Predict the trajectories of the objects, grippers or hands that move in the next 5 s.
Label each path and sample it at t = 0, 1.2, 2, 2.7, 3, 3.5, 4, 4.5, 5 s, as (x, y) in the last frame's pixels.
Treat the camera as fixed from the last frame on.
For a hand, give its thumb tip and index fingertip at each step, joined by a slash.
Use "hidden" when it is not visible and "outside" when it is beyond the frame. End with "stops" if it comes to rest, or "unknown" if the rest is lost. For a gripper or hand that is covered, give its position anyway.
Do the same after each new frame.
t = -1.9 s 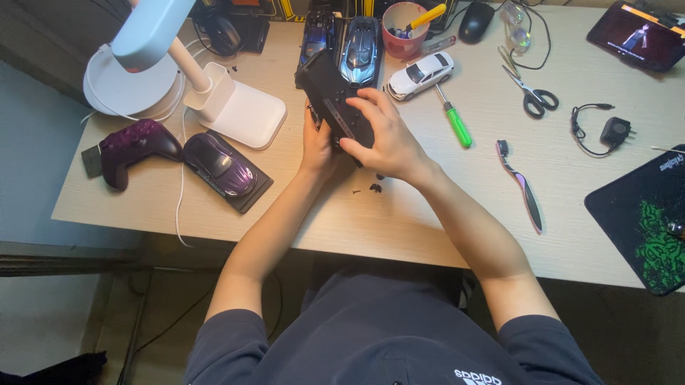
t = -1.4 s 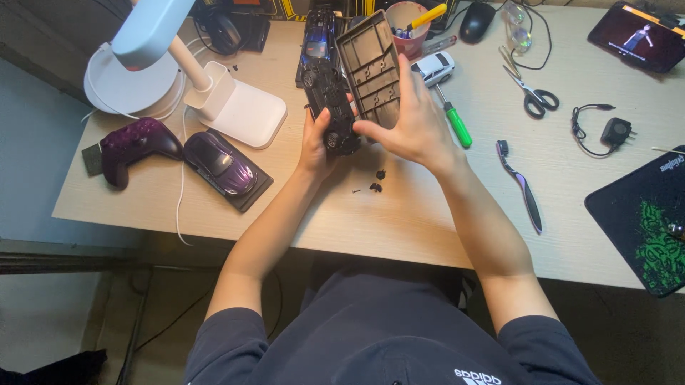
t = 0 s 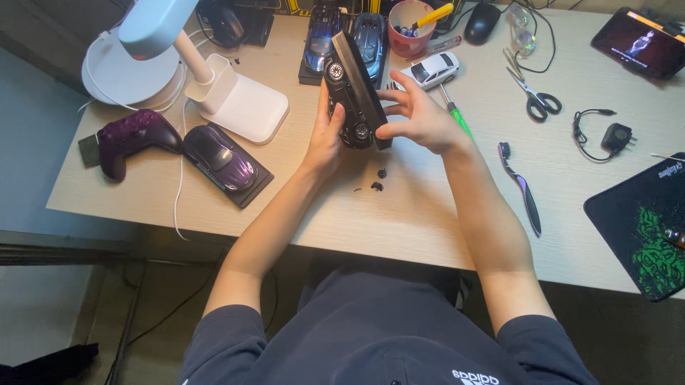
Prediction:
black toy car: (346, 102) (350, 103) (350, 112) (328, 121) hidden hidden hidden hidden hidden
black plastic display base: (362, 90) (367, 92) (365, 98) (350, 115) (339, 117) (326, 117) (315, 99) (317, 86) (323, 88)
left hand: (343, 101)/(328, 70) (344, 103)/(328, 77) (355, 111)/(334, 79) (347, 132)/(357, 111) (333, 138)/(350, 115) (308, 132)/(336, 106) (289, 107)/(321, 87) (293, 89)/(324, 74) (301, 93)/(329, 78)
right hand: (379, 137)/(392, 75) (380, 138)/(372, 104) (371, 149)/(362, 121) (358, 169)/(354, 132) (336, 173)/(343, 132) (322, 161)/(336, 126) (388, 104)/(388, 74) (355, 184)/(361, 174) (355, 184)/(359, 180)

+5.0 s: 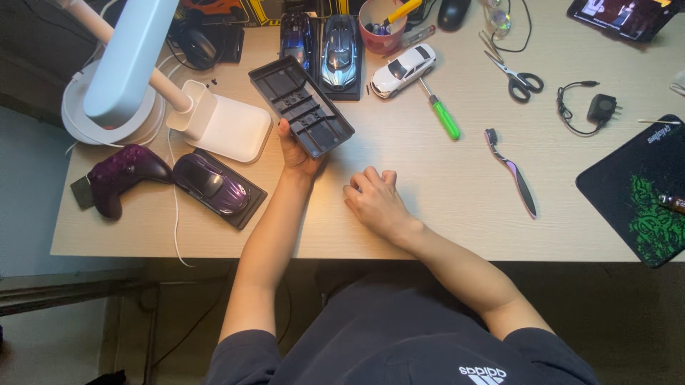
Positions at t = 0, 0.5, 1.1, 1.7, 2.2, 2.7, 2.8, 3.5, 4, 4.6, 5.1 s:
right hand: (347, 199)/(350, 194) (351, 197)/(355, 200) (341, 199)/(346, 199) (356, 187)/(356, 179) (346, 186)/(348, 184) (378, 174)/(374, 172) (378, 172)/(376, 168) (372, 175)/(369, 172) (371, 178)/(369, 176) stops

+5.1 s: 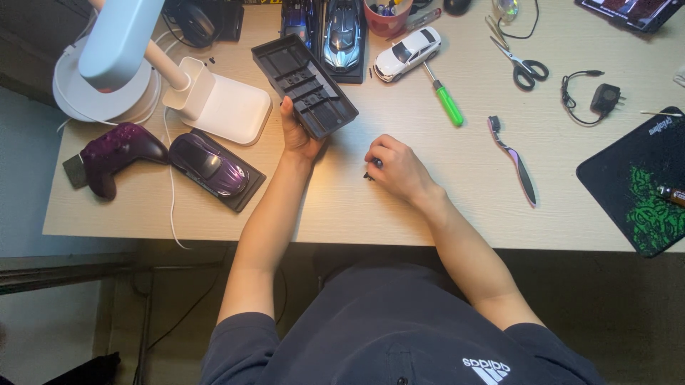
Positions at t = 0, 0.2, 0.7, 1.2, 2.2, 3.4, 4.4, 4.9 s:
small black plastic spacer: (378, 163) (378, 159) (381, 160) (386, 146) (403, 126) (404, 123) (403, 125) (401, 128)
right hand: (370, 162)/(370, 162) (370, 160)/(369, 154) (373, 157)/(372, 156) (389, 139)/(380, 133) (410, 121)/(403, 117) (412, 121)/(408, 110) (408, 126)/(405, 114) (407, 127)/(400, 117)

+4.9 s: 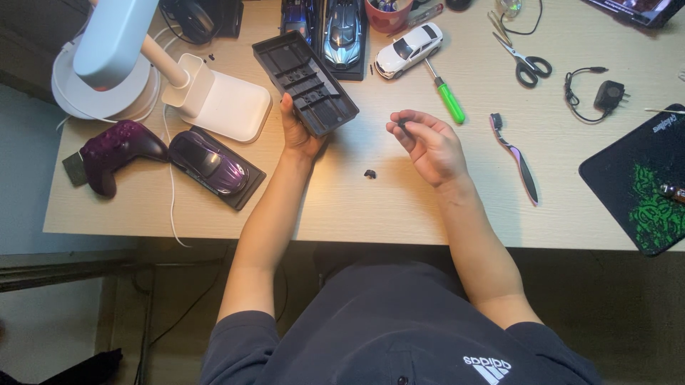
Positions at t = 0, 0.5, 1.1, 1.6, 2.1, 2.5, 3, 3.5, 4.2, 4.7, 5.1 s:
black plastic display base: (305, 83) (307, 85) (308, 85) (311, 85) (332, 100) (336, 102) (341, 104) stops
small black plastic spacer: (402, 125) (398, 130) (399, 129) (385, 109) (368, 86) hidden hidden hidden hidden hidden hidden
left hand: (284, 91)/(311, 72) (285, 90)/(312, 74) (286, 92)/(313, 74) (290, 94)/(316, 76) (313, 111)/(344, 88) (318, 113)/(347, 90) (327, 112)/(350, 91) (326, 115)/(353, 95) stops
right hand: (408, 124)/(401, 115) (402, 131)/(401, 119) (404, 131)/(401, 120) (400, 126)/(402, 117) (368, 88)/(366, 80) (343, 81)/(339, 77) (343, 86)/(340, 82) (354, 88)/(341, 86) (351, 95)/(346, 93) (345, 98)/(346, 85) (349, 88)/(345, 78)

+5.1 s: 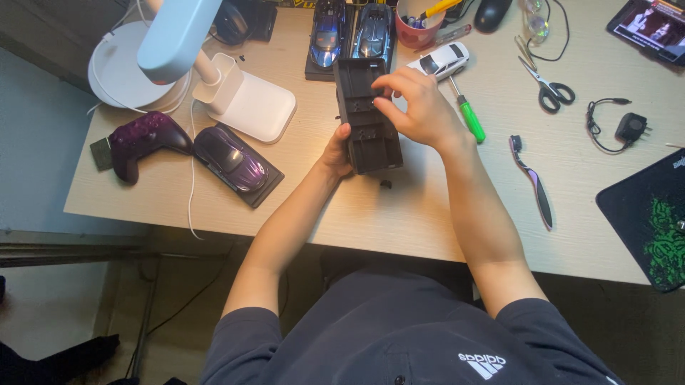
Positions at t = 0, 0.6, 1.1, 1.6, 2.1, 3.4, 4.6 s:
left hand: (348, 125)/(379, 104) (350, 126)/(382, 107) (347, 126)/(382, 112) (348, 126)/(385, 110) (347, 127)/(386, 113) (340, 123)/(382, 111) (332, 117)/(375, 106)
right hand: (377, 100)/(374, 89) (374, 112)/(374, 93) (378, 111)/(376, 104) (374, 111)/(373, 94) (372, 99)/(386, 108) (376, 100)/(395, 115) (386, 112)/(380, 102)

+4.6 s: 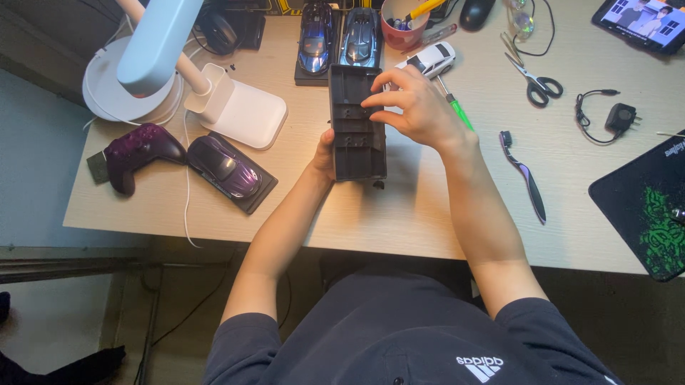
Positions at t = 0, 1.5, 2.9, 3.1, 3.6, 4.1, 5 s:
black plastic display base: (358, 123) (357, 122) (320, 102) (321, 101) (325, 101) (326, 103) (332, 102)
small black plastic spacer: (378, 185) (378, 185) (378, 185) (378, 185) (377, 171) (376, 157) (406, 95)
left hand: (320, 121)/(363, 108) (313, 115)/(356, 102) (287, 105)/(326, 88) (286, 103)/(329, 88) (291, 105)/(334, 89) (293, 105)/(334, 91) (297, 103)/(340, 91)
right hand: (371, 114)/(365, 105) (361, 105)/(375, 114) (387, 177)/(377, 166) (381, 193)/(384, 180) (375, 182)/(372, 174) (378, 162)/(373, 163) (409, 100)/(403, 88)

